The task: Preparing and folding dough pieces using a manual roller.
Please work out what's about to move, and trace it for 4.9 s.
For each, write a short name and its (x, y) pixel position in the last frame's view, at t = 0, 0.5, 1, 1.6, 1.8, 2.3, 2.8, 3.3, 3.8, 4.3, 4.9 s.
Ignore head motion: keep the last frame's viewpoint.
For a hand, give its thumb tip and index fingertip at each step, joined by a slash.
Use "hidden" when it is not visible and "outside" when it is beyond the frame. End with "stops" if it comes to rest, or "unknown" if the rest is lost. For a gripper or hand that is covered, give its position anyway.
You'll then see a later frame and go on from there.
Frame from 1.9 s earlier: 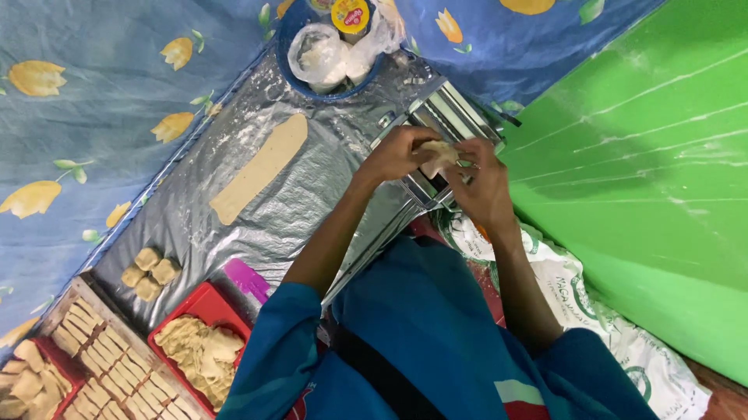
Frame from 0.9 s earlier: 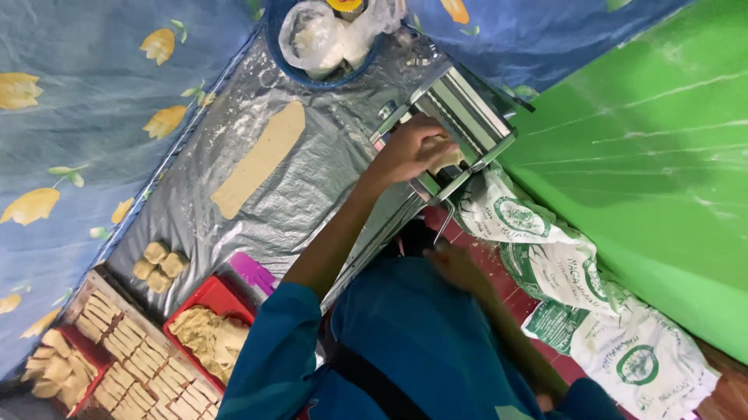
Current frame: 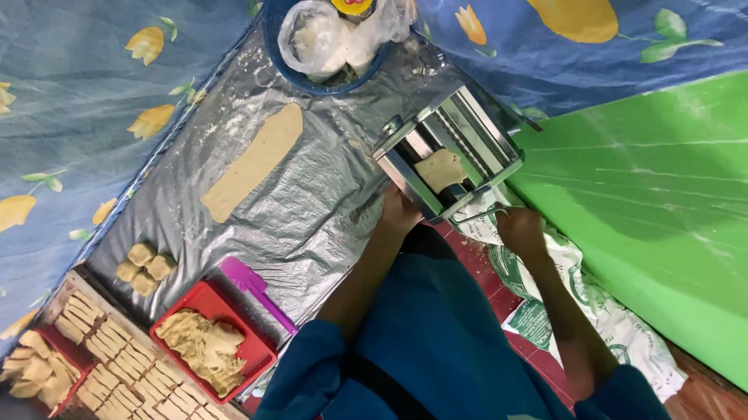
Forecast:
dough piece / dough sheet: (439, 170) (441, 160) (439, 155) (418, 171) (413, 172) (402, 185) (396, 196) (389, 195) (388, 205) (384, 204) (363, 223)
roller crank with orange grip: (497, 215) (442, 244) (494, 246) (496, 195) (469, 214) (468, 255) (529, 194) (464, 220) (500, 237) (490, 194) (475, 198)
left hand: (396, 178)/(408, 172) (400, 174)/(399, 183) (397, 180)/(398, 177) (391, 186)/(391, 183) (388, 187)/(388, 185) (374, 196)/(376, 188) (364, 211)/(368, 200) (353, 214)/(359, 202) (353, 223)/(360, 214) (345, 231)/(352, 217) (335, 244)/(343, 234)
right hand: (497, 211)/(507, 229) (432, 246)/(447, 261) (492, 251)/(509, 271) (500, 197)/(507, 201) (466, 218)/(472, 218) (456, 257)/(480, 275) (534, 191)/(537, 208) (455, 229)/(465, 239) (495, 260)/(506, 264) (484, 198)/(492, 214) (418, 206)/(402, 225)

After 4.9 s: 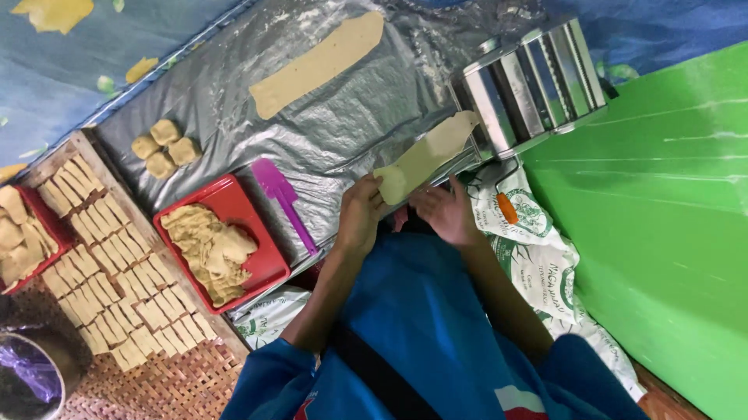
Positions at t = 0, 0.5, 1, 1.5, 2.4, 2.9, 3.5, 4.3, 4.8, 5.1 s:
dough piece / dough sheet: (427, 156) (355, 194) (324, 125) (321, 97) (319, 84) (319, 83) (312, 95) (284, 81) stops
left hand: (379, 177)/(385, 172) (301, 212)/(305, 211) (270, 144)/(271, 147) (264, 126)/(269, 129) (259, 126)/(258, 124) (267, 121)/(259, 113) (375, 91)/(375, 74) (340, 145)/(342, 139) (291, 184)/(291, 184) (243, 164)/(243, 164)
right hand: (451, 175)/(428, 190) (425, 148)/(421, 150) (398, 79)/(387, 83) (384, 50)/(385, 50) (386, 43)/(389, 38) (393, 46)/(397, 46) (391, 63)/(394, 50) (379, 84)/(371, 80) (313, 162)/(304, 162) (311, 168)/(304, 162)

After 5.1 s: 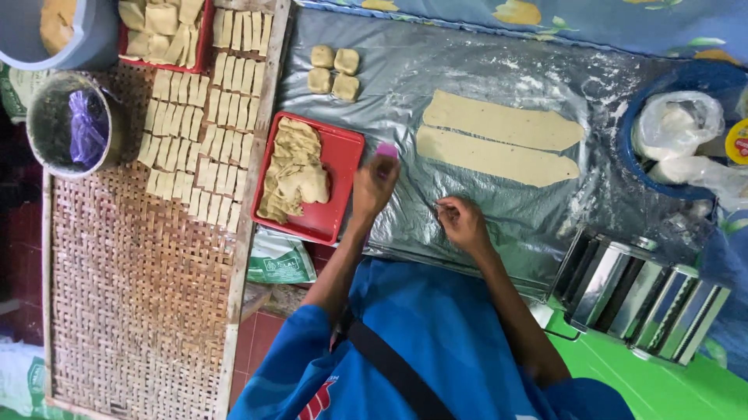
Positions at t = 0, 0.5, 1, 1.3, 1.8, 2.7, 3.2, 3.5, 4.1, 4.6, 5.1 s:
small dough ball: (345, 87) (345, 87) (361, 71) (396, 115) (392, 181) (369, 186) (404, 209) (459, 215) (420, 205) (390, 197) (444, 199)
left hand: (398, 168)/(396, 166) (374, 99)/(353, 72) (380, 83)/(353, 61) (396, 118)/(395, 117) (378, 165)/(395, 176) (369, 132)/(366, 173) (378, 156)/(412, 207) (395, 177)/(425, 181) (425, 182)/(435, 179) (378, 138)/(385, 182) (377, 147)/(446, 172)
right hand: (438, 211)/(437, 202) (448, 220)/(448, 219) (443, 222)/(441, 218) (435, 211)/(441, 203) (377, 198)/(396, 166) (386, 207)/(405, 181) (403, 197)/(408, 194) (485, 189)/(457, 208) (432, 197)/(439, 169) (498, 207)/(458, 152) (439, 178)/(445, 167)

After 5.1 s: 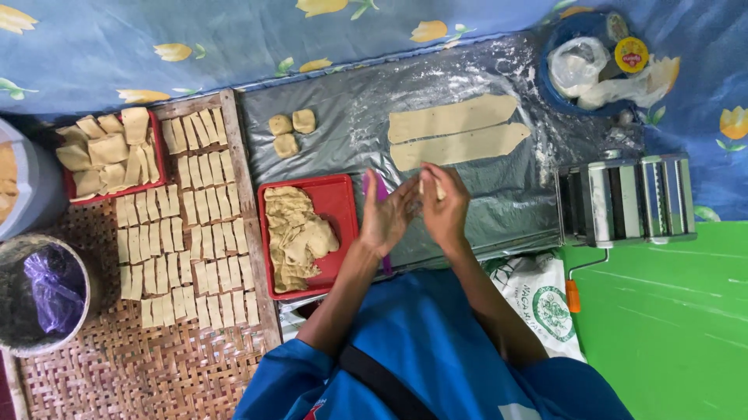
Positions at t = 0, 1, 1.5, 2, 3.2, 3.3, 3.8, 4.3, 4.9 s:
small dough ball: (435, 188) (398, 200) (418, 211) (423, 221) (485, 197) (484, 195) (498, 193) (488, 177) (496, 198)
left hand: (362, 170)/(422, 174) (391, 176)/(401, 208) (374, 179)/(425, 203) (392, 191)/(431, 205) (492, 187)/(488, 181) (487, 182)/(486, 178) (511, 194)/(513, 182) (492, 185)/(489, 174) (495, 192)/(494, 188)
right hand: (422, 176)/(422, 165) (421, 191)/(417, 180) (404, 198)/(404, 197) (430, 199)/(420, 228) (500, 207)/(509, 181) (498, 211)/(512, 185) (499, 199)/(498, 205) (505, 193)/(505, 180) (487, 214)/(503, 174)

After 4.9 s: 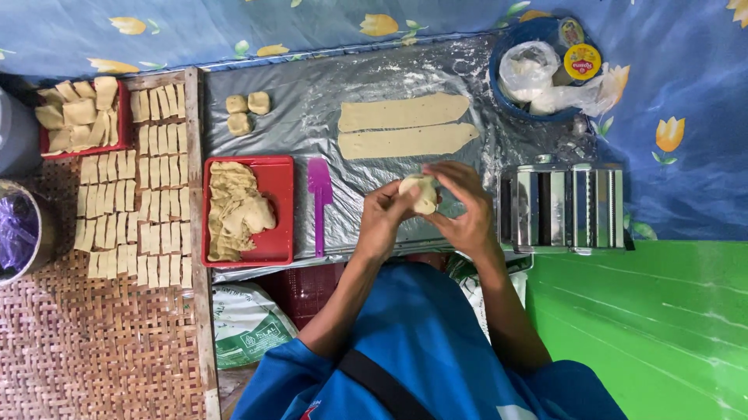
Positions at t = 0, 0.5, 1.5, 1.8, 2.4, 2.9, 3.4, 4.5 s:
small dough ball: (420, 194) (423, 203) (420, 205) stops
left hand: (417, 187)/(422, 184) (434, 208)/(430, 199) (433, 211)/(433, 195) (431, 198)/(436, 199) (439, 204)/(435, 195) (424, 188)/(428, 194) (433, 199)/(428, 196) (440, 222)/(431, 205)
right hand: (411, 208)/(426, 170) (413, 228)/(417, 181) (408, 220)/(412, 180) (410, 218)/(409, 189) (407, 216)/(411, 178) (408, 217)/(413, 180) (408, 214)/(417, 183) (402, 216)/(405, 192)

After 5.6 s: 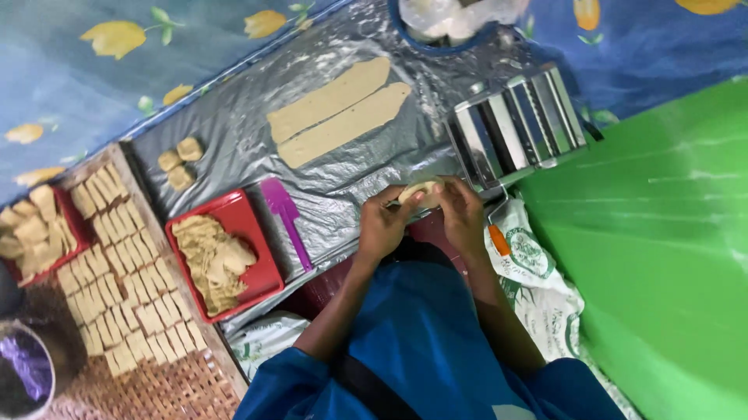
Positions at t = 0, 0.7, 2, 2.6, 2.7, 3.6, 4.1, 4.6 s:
small dough ball: (421, 194) (458, 252) (564, 204) (530, 181) (527, 182) (545, 146) (530, 151) (544, 132)
left hand: (421, 197)/(418, 195) (460, 265)/(455, 254) (577, 192)/(564, 204) (543, 150)/(524, 180) (540, 150)/(518, 181) (538, 112)/(519, 144) (523, 142)/(520, 145) (517, 122)/(518, 114)
right hand: (436, 187)/(431, 184) (484, 235)/(475, 254) (592, 177)/(587, 211) (548, 150)/(552, 191) (545, 156)/(536, 185) (533, 144)/(547, 159) (537, 142)/(540, 144) (556, 129)/(561, 125)

